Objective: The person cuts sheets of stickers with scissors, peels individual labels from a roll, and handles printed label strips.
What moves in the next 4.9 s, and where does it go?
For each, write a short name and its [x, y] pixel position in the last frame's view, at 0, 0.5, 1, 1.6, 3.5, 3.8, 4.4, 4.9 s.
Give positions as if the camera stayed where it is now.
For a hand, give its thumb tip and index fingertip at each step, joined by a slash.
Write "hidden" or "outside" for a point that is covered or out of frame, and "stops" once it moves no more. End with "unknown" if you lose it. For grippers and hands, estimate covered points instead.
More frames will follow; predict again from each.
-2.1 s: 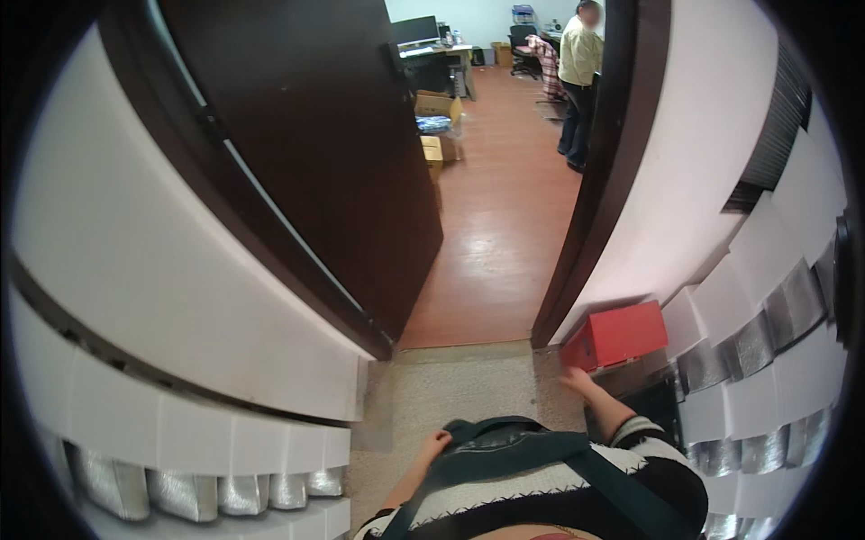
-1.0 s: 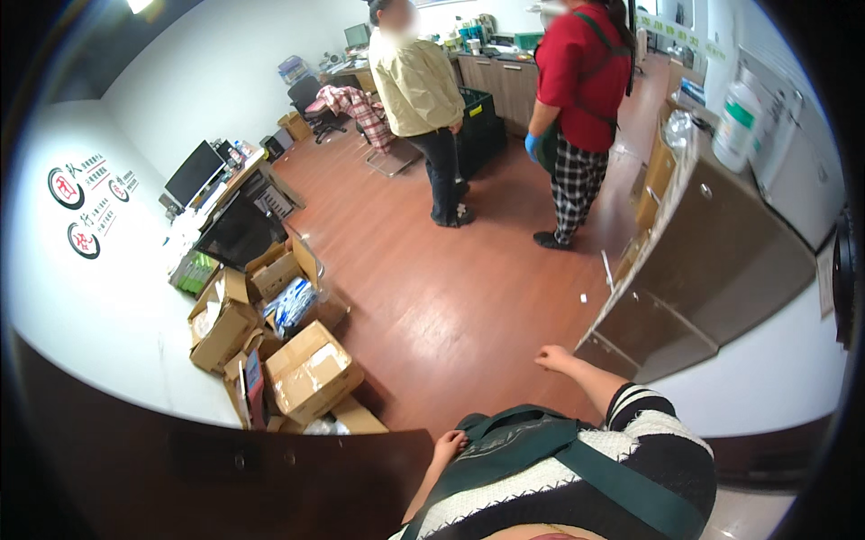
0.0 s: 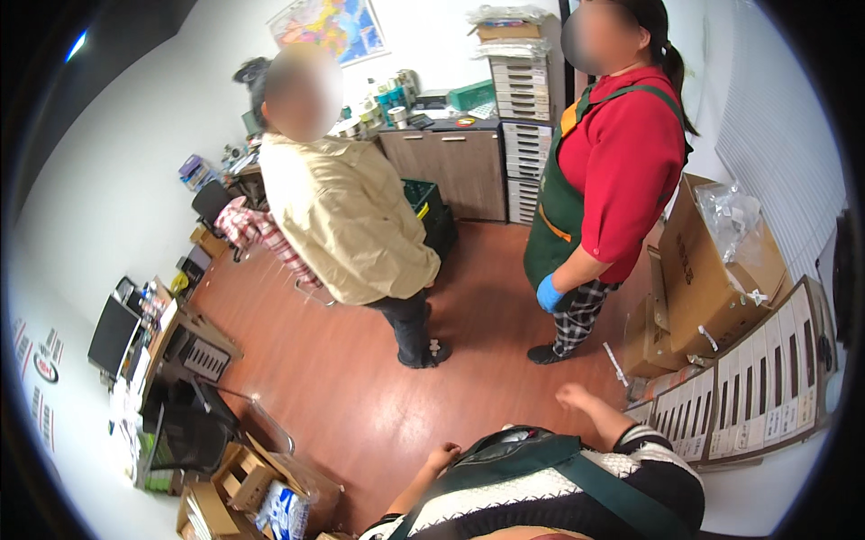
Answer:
green-and-white sticker sheets: hidden hidden hidden hidden [567, 59] [574, 61] [592, 76] [585, 101]
left hand: [462, 448]/[460, 448] [468, 361]/[467, 361] [452, 325]/[453, 332] [468, 228]/[468, 232] [526, 53]/[521, 49] [526, 55]/[523, 49] [579, 84]/[579, 81] [569, 107]/[581, 110]
right hand: [557, 399]/[559, 400] [493, 256]/[490, 258] [481, 156]/[478, 158] [545, 92]/[544, 93] [593, 56]/[590, 55] [604, 53]/[601, 52] [602, 67]/[598, 67] [596, 105]/[591, 105]

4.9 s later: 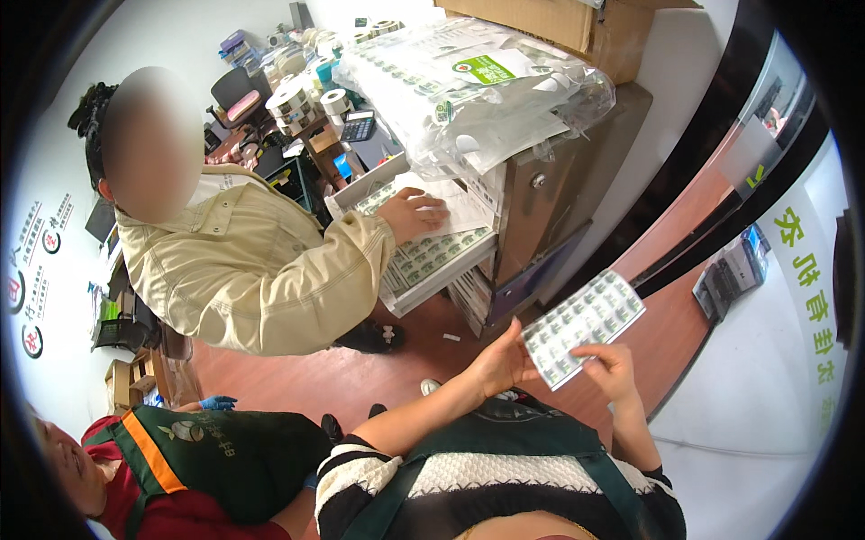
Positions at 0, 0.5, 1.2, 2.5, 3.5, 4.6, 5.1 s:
green-and-white sticker sheets: [581, 328] [519, 356] [512, 368] [466, 380] [459, 382] [443, 380] [433, 412]
left hand: [515, 316]/[551, 333] [490, 359]/[494, 349] [481, 360]/[483, 352] [443, 377]/[444, 363] [434, 375]/[438, 370] [430, 382]/[428, 372] [435, 420]/[429, 409]
right hand: [584, 365]/[575, 355] [576, 353]/[571, 339] [544, 358]/[537, 339] [498, 379]/[499, 362] [491, 384]/[494, 366] [475, 380]/[471, 361] [462, 407]/[449, 393]

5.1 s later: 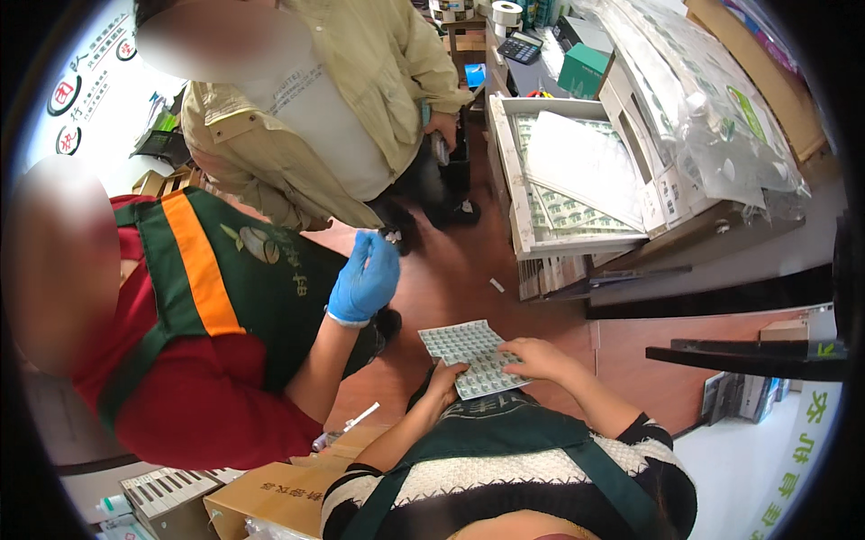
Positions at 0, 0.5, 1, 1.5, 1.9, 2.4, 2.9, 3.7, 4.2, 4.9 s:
green-and-white sticker sheets: [472, 358] [459, 377] hidden hidden hidden [317, 345] [316, 307] [289, 275] [282, 210] [322, 107]
left hand: [466, 364]/[464, 351] [430, 376]/[434, 360] [350, 395]/[352, 383] [351, 410]/[350, 400] [319, 402]/[319, 394] [310, 353]/[309, 347] [316, 317]/[317, 319] [270, 285]/[278, 282] [268, 212]/[274, 208] [300, 109]/[310, 105]
right hand: [507, 369]/[501, 348] [458, 421]/[462, 405] [441, 435]/[447, 420] [575, 216]/[583, 210] [569, 201]/[580, 199] [323, 387]/[324, 360] [277, 368]/[279, 334] [192, 115]/[225, 82] [283, 50]/[309, 36] [491, 115]/[503, 118]

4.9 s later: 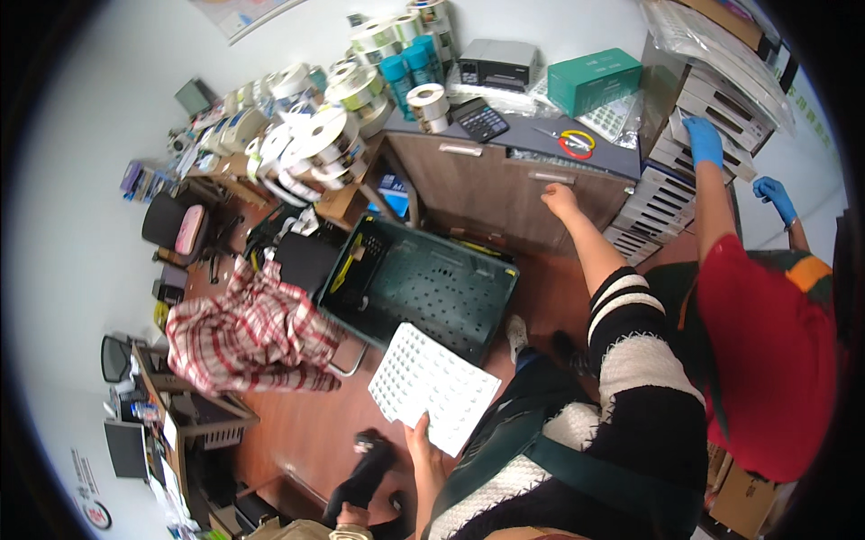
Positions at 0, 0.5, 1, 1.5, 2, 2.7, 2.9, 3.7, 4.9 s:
green-and-white sticker sheets: [432, 386] [432, 318] [436, 300] [440, 296] [435, 279] [374, 275] [372, 270] [387, 278] [365, 260]
red-and-yellow scissors: [569, 140] [564, 134] [561, 137] [564, 190] [498, 234] [500, 323] [490, 322] [496, 312] [496, 346]
left hand: [426, 417]/[412, 403] [417, 334]/[412, 324] [418, 312]/[411, 303] [418, 310]/[408, 297] [410, 311]/[392, 286] [362, 315]/[339, 295] [370, 310]/[342, 292] [400, 316]/[377, 297] [366, 291]/[336, 280]
right hand: [543, 197]/[545, 189] [562, 157]/[563, 153] [567, 152]/[568, 149] [564, 214]/[570, 208] [485, 270]/[483, 264] [536, 333]/[512, 312] [538, 333]/[506, 311] [524, 318]/[512, 297] [520, 335]/[510, 344]

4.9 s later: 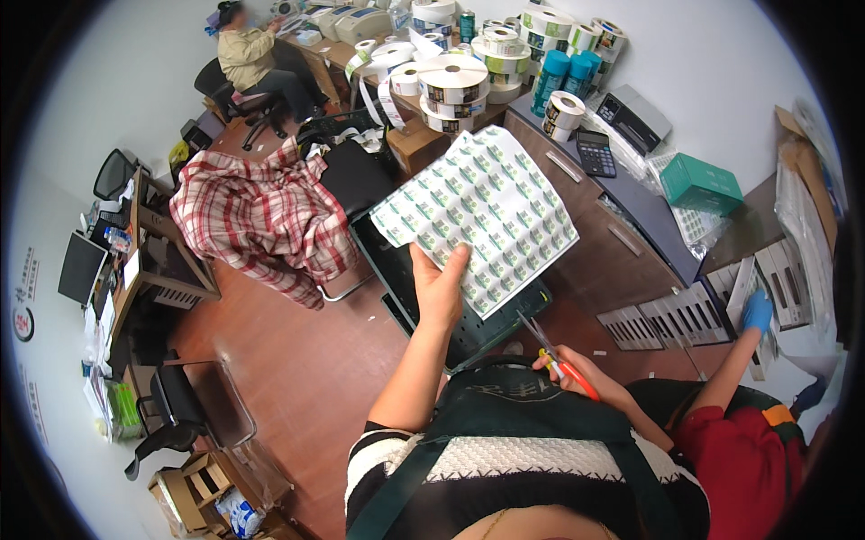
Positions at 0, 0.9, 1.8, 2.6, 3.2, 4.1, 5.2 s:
green-and-white sticker sheets: [478, 219] [482, 218] [502, 229] [517, 246] [516, 259] [499, 244] [484, 238]
red-and-yellow scissors: [556, 362] [539, 349] [546, 346] [548, 351] [548, 351] [548, 348] [554, 343]
left hand: [463, 248]/[434, 219] [473, 251]/[439, 224] [492, 280]/[468, 234] [508, 311]/[507, 280] [509, 329]/[514, 298] [490, 296]/[480, 261] [486, 297]/[475, 258]
right hand: [555, 359]/[542, 362] [534, 363]/[538, 361] [543, 354]/[546, 356] [542, 360]/[543, 358] stops

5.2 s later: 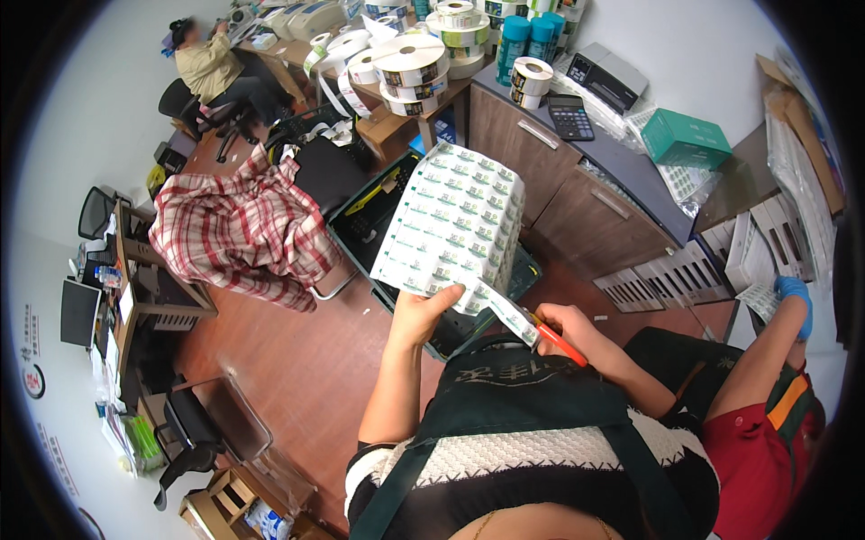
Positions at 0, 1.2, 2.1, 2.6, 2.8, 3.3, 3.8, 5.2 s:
green-and-white sticker sheets: [456, 227] [491, 250] [479, 270] [473, 277] [470, 279] [481, 292] [478, 309] [550, 241]
red-and-yellow scissors: [543, 328] [531, 338] [525, 349] [513, 360] [510, 361] [507, 365] [512, 355] [635, 172]
left hand: [463, 290]/[449, 248] [483, 322]/[484, 278] [460, 326]/[456, 278] [444, 327]/[427, 256] [443, 329]/[423, 256] [462, 343]/[443, 264] [440, 336]/[460, 287] [512, 268]/[529, 247]
right hand: [531, 351]/[536, 333] [535, 360]/[531, 349] [517, 370]/[523, 348] [507, 380]/[514, 360] [505, 379]/[513, 364] [510, 379]/[506, 365] [507, 378]/[519, 352] [586, 175]/[587, 166]

